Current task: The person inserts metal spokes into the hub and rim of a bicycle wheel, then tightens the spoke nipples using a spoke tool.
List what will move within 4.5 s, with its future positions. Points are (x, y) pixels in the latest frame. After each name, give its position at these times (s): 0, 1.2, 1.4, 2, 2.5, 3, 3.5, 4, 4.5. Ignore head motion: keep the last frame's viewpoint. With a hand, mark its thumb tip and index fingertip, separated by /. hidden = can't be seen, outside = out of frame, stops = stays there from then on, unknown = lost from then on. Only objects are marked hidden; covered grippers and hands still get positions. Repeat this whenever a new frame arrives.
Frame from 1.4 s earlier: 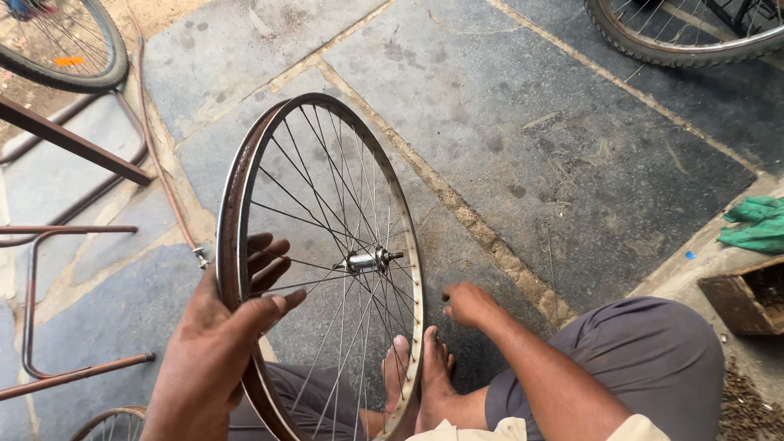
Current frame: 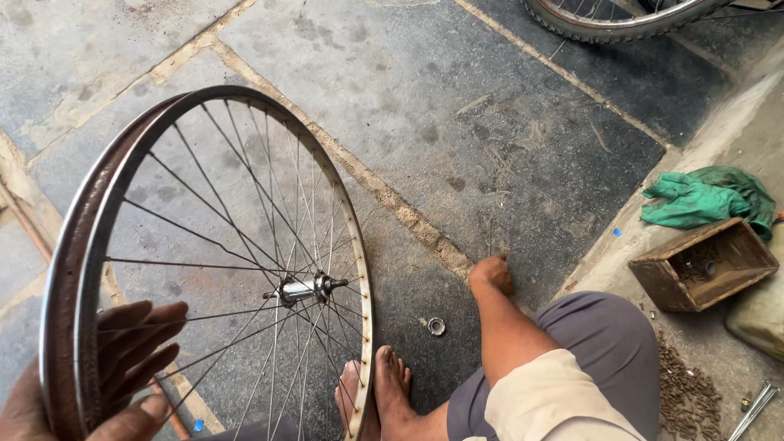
rusty spoked bicycle wheel without tire: (251, 284) (217, 392) (217, 397) (217, 408) (254, 368) (273, 348) outside (224, 415) outside
thin metal spoke: (503, 229) (379, 288) (379, 291) (348, 316) (338, 338) (234, 388) outside outside outside
left hand: (160, 391)/(127, 305) outside outside outside outside/(176, 396) (170, 363)/(180, 359) outside/(143, 428) outside outside
right hand: (490, 262)/(494, 263) (361, 283)/(370, 274) (364, 285)/(372, 274) (358, 291)/(345, 300) (336, 324)/(324, 310) (334, 343)/(328, 315) (276, 392)/(263, 373) outside/(262, 439) outside

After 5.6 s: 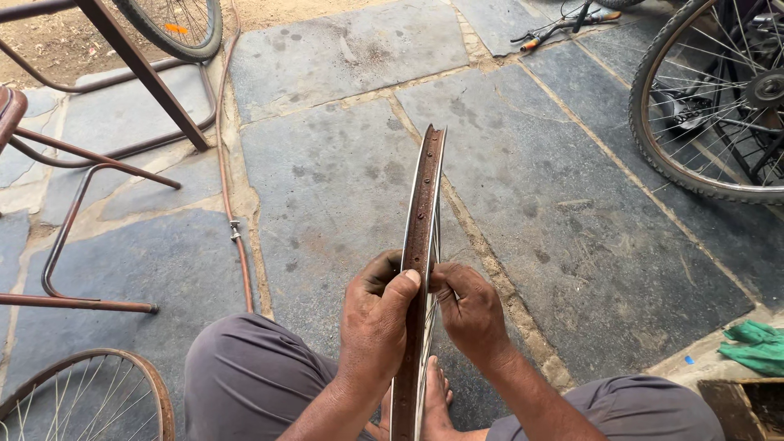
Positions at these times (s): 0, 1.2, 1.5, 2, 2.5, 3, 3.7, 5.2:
rusty spoked bicycle wheel without tire: (419, 288) (419, 291) (419, 291) (432, 278) (408, 258) (445, 279) (438, 286) (447, 293)
thin metal spoke: (434, 284) (436, 282) (435, 281) (446, 274) hidden hidden hidden hidden
left hand: (413, 274)/(428, 266) (416, 278)/(430, 265) (414, 279)/(428, 263) (422, 270)/(437, 244) (438, 331)/(458, 343) (464, 355)/(472, 375) (459, 355)/(453, 373) (477, 362)/(483, 372)
right hand: (431, 279)/(427, 279) (433, 279)/(431, 282) (435, 275)/(431, 276) (441, 281)/(433, 270) outside outside outside outside

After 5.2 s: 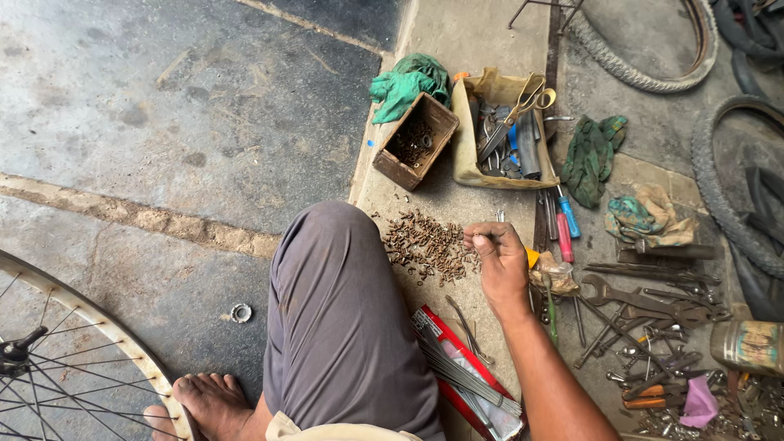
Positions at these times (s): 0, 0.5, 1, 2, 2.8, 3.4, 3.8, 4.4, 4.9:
rusty spoked bicycle wheel without tire: (43, 355) outside outside outside outside outside outside outside outside
small metal spoke nipple: (474, 239) (422, 245) (99, 362) hidden outside outside outside outside outside
left hand: (181, 360)/(205, 353) (98, 428)/(180, 409) outside outside outside outside outside outside outside
right hand: (474, 234)/(475, 228) (432, 249)/(453, 230) (145, 362)/(120, 353) unknown

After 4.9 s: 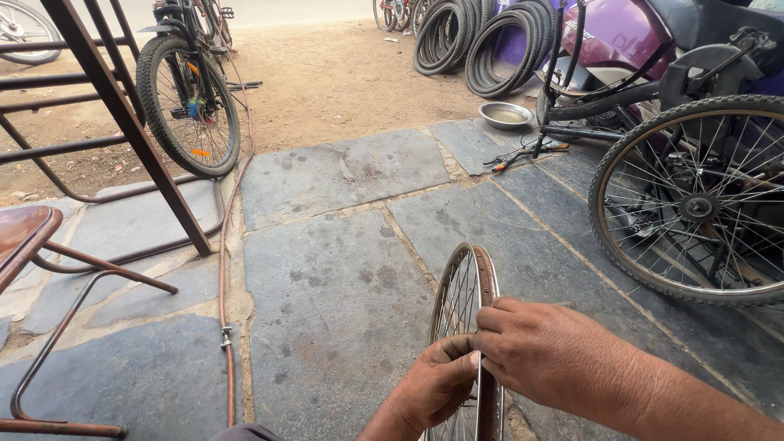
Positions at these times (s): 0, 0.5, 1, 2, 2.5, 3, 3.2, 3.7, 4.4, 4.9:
rusty spoked bicycle wheel without tire: (464, 355) (468, 356) (468, 389) (448, 347) (446, 358) (441, 358) (439, 360) (423, 359) (416, 361) (412, 363)
round silver spoke wrench: outside outside outside outside (475, 432) (468, 426) (465, 422) (442, 391) (426, 376) (420, 383)
left hand: (478, 351)/(495, 343) (483, 358)/(493, 345) (459, 375)/(471, 362) (441, 345)/(454, 338) (438, 353)/(448, 335) (436, 354)/(444, 342) (437, 352)/(448, 340) (406, 343)/(420, 347) (384, 347)/(403, 364) (380, 351)/(397, 363)
right hand: (481, 367)/(484, 354) (498, 351)/(498, 335) outside/(503, 431) (463, 405)/(461, 403) (469, 425)/(470, 420) (465, 429)/(472, 423) (462, 430)/(470, 420) (440, 410)/(446, 389) (426, 400)/(430, 374) (421, 405)/(421, 378)

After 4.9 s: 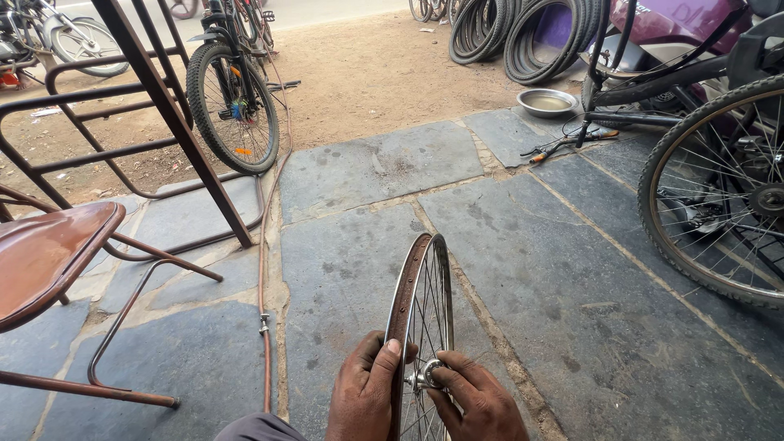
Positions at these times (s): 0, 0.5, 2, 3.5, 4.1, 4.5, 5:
rusty spoked bicycle wheel without tire: (420, 353) (421, 352) (421, 358) (414, 350) (418, 346) (419, 344) (422, 327)
round silver spoke wrench: (435, 374) (435, 377) (430, 378) (425, 366) (409, 354) (404, 355) (413, 356)
left hand: (389, 339)/(407, 352) (392, 338)/(411, 355) (389, 343)/(409, 357) (384, 340)/(391, 338) (391, 339)/(391, 313) stops
right hand: (432, 394)/(434, 368) (430, 397)/(433, 372) (428, 398)/(429, 373) (419, 371)/(415, 349) (417, 342)/(404, 341) (419, 362)/(412, 352) (396, 360)/(393, 332)

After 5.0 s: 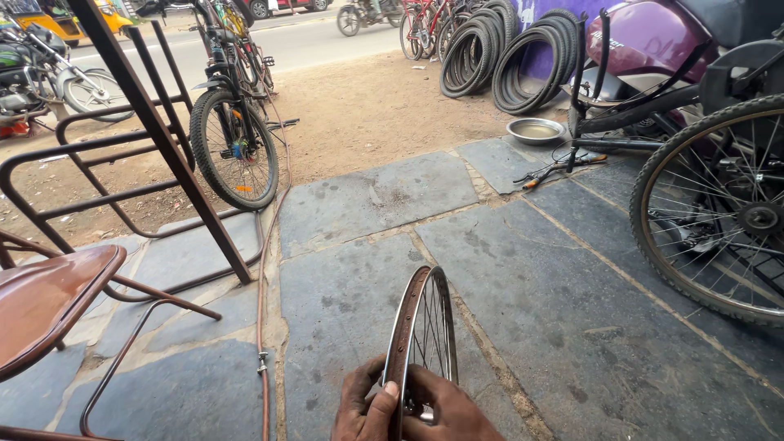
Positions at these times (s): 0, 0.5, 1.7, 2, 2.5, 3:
rusty spoked bicycle wheel without tire: (420, 367) (437, 369) (432, 381) (443, 384) (439, 384) (434, 390)
round silver spoke wrench: (410, 402) (431, 401) (427, 411) (429, 408) (431, 404) (423, 406)
left hand: (389, 382)/(387, 355) (404, 391)/(400, 360) (407, 391)/(407, 360) (421, 391)/(418, 361) (421, 390)/(416, 361) (414, 393)/(412, 363)
right hand: (394, 406)/(390, 375) (414, 392)/(427, 377) (411, 408)/(402, 380) (418, 389)/(436, 386) (415, 393)/(422, 378) (429, 420)/(415, 394)

